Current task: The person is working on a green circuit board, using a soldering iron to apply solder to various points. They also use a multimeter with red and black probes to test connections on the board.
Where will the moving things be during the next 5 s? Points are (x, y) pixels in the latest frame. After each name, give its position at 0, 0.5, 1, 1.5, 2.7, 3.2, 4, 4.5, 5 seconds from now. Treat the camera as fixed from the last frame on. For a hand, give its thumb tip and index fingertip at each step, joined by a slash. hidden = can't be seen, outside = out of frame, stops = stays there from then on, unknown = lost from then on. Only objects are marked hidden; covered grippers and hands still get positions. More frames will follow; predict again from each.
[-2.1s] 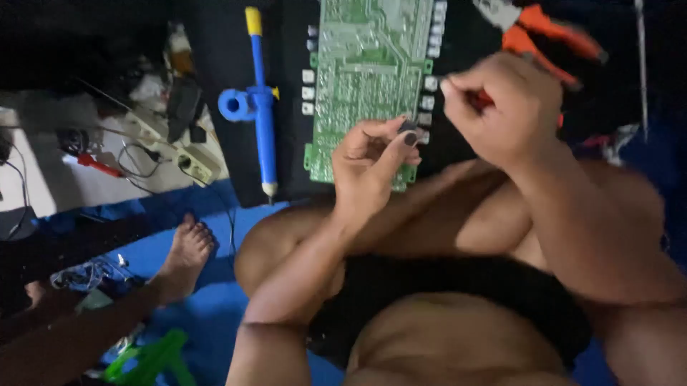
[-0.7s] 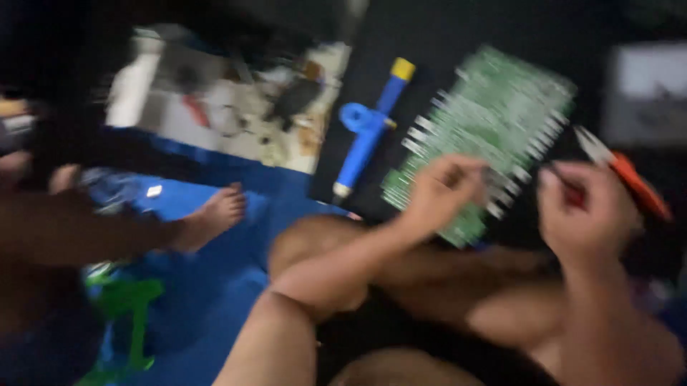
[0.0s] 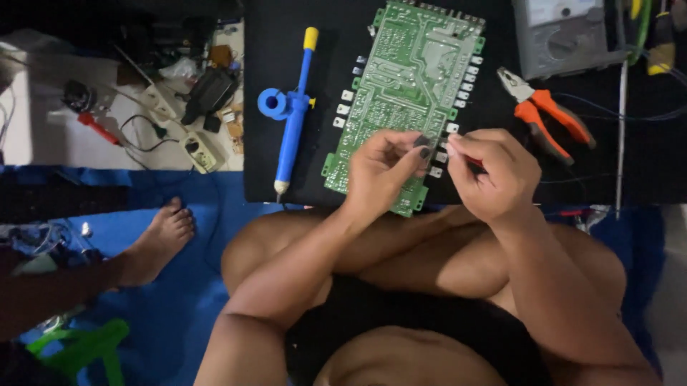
small black transistor: (423, 142) (428, 141) (432, 141) (437, 141) (426, 150) (429, 155) (435, 157) stops
red-handled cutter knife: (476, 163) (481, 160) (487, 157) (494, 154) (499, 159) (477, 168) (478, 178) (479, 178) (481, 172)
left hand: (424, 151)/(419, 138) (457, 171)/(459, 160) (438, 159)/(441, 140) (437, 153)/(433, 141) (425, 164)/(426, 153) (432, 155)/(427, 152) (430, 152)/(429, 155) stops

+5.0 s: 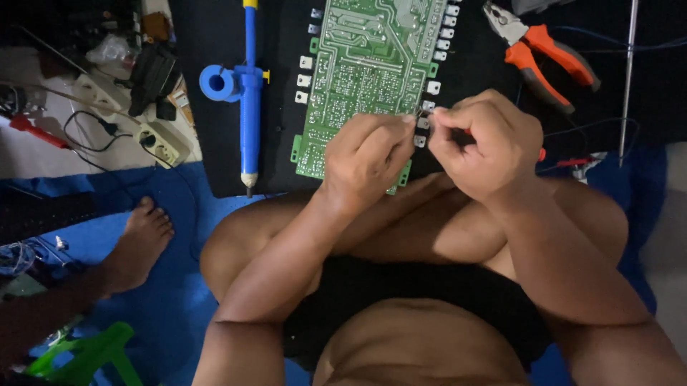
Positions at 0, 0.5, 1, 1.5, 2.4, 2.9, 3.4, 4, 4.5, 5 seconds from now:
red-handled cutter knife: (468, 135) (470, 133) (471, 134) (471, 135) (489, 112) (481, 120) (471, 137) (475, 139) (475, 147) (472, 145)
left hand: (414, 118)/(411, 126) (412, 120)/(410, 126) (414, 120)/(410, 131) (412, 121)/(410, 123) (406, 135)/(403, 126) stops
right hand: (443, 105)/(443, 120) (441, 107)/(444, 122) (445, 106)/(444, 119) (447, 107)/(446, 120) (458, 90)/(467, 100) (448, 100)/(457, 106) (441, 111)/(450, 118) (445, 110)/(455, 120) (446, 115)/(455, 125) (441, 116)/(445, 123)

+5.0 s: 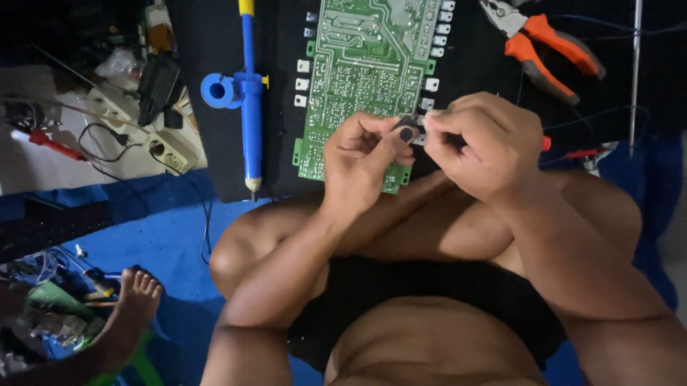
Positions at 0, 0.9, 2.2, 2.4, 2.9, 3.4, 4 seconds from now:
red-handled cutter knife: (466, 139) (477, 123) (467, 139) (466, 139) (470, 134) (473, 133) (465, 141)
right hand: (434, 113)/(438, 119) (444, 104)/(451, 113) (439, 111)/(439, 125) (435, 109)/(438, 124) (432, 117)/(439, 124) (442, 103)/(446, 118) (435, 109)/(438, 121)

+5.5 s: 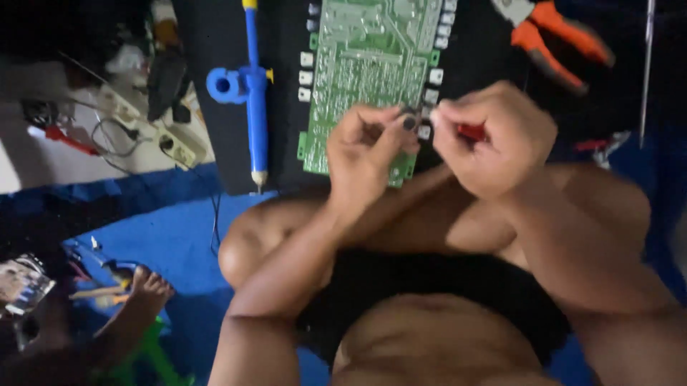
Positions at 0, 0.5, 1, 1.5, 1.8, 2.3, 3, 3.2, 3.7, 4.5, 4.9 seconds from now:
small black transistor: (408, 114) (408, 127) (409, 121) (405, 127) (409, 133) (410, 136) (397, 127) (395, 113) (403, 129) (418, 136) (423, 144)
red-handled cutter knife: (471, 132) (464, 145) (478, 124) (467, 145) (486, 141) (481, 147) (499, 117) (506, 102) (492, 125) (480, 140) (488, 136)
left hand: (404, 136)/(397, 128) (404, 133)/(397, 127) (403, 138)/(395, 127) (402, 140)/(396, 129) (405, 147)/(400, 134) (406, 147)/(401, 134) (396, 139)/(390, 122) (393, 134)/(389, 107) (400, 141)/(398, 125) (412, 149)/(414, 134) (413, 154)/(415, 140)
right hand: (436, 113)/(440, 125) (435, 113)/(438, 125) (446, 106)/(455, 112) (437, 117)/(448, 122) (447, 124)/(461, 126) (444, 126)/(457, 128) (462, 102)/(475, 104) (451, 99)/(474, 91) (458, 112)/(465, 107) (444, 118)/(451, 118) (444, 122)/(454, 121)

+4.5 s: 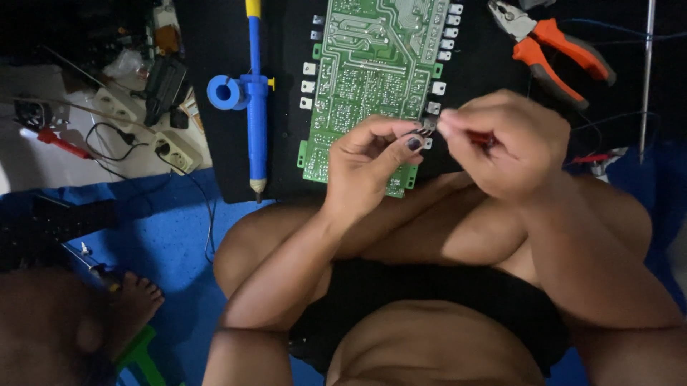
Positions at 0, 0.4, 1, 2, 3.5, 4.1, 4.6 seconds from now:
red-handled cutter knife: (482, 137) (489, 134) (480, 146) (474, 151) (465, 154) (480, 137) (472, 148)
left hand: (413, 145)/(416, 131) (414, 151)/(416, 136) (412, 149)/(413, 135) (414, 149)/(386, 126) (412, 137)/(404, 150) (410, 144)/(401, 151) (409, 145)/(409, 151)
right hand: (445, 115)/(453, 115) (446, 119)/(456, 118) (441, 131)/(451, 131) (442, 125)/(451, 129) (436, 129)/(437, 138) (447, 124)/(455, 128) (441, 131)/(447, 133)

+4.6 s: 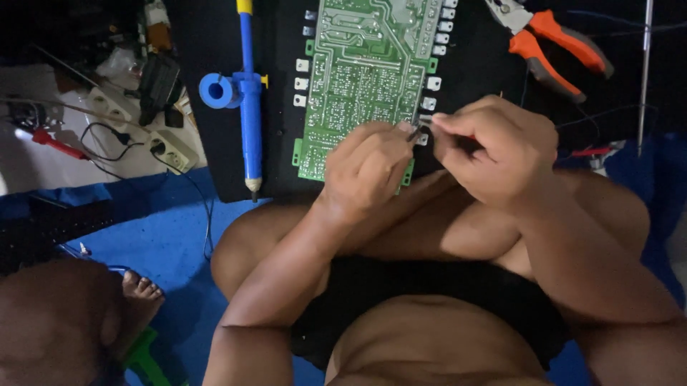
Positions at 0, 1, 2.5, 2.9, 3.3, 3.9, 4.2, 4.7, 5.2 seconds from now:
red-handled cutter knife: (472, 140) (472, 141) (469, 152) (467, 134) (472, 141) (473, 146) (474, 138) (480, 125) (479, 139)
left hand: (407, 138)/(406, 145) (407, 147)/(410, 145) (402, 142)/(376, 128) (399, 138)/(373, 128) (399, 138)/(372, 127) (401, 140)/(374, 127) (398, 137)/(372, 125) (401, 139)/(374, 128) (404, 140)/(398, 114)
right hand: (440, 123)/(446, 125) (439, 124)/(445, 130) (436, 118)/(444, 128) (436, 109)/(446, 116) (436, 114)/(445, 120) (437, 121)/(447, 127) (441, 115)/(450, 120) (447, 106)/(457, 114) (438, 124)/(449, 123)

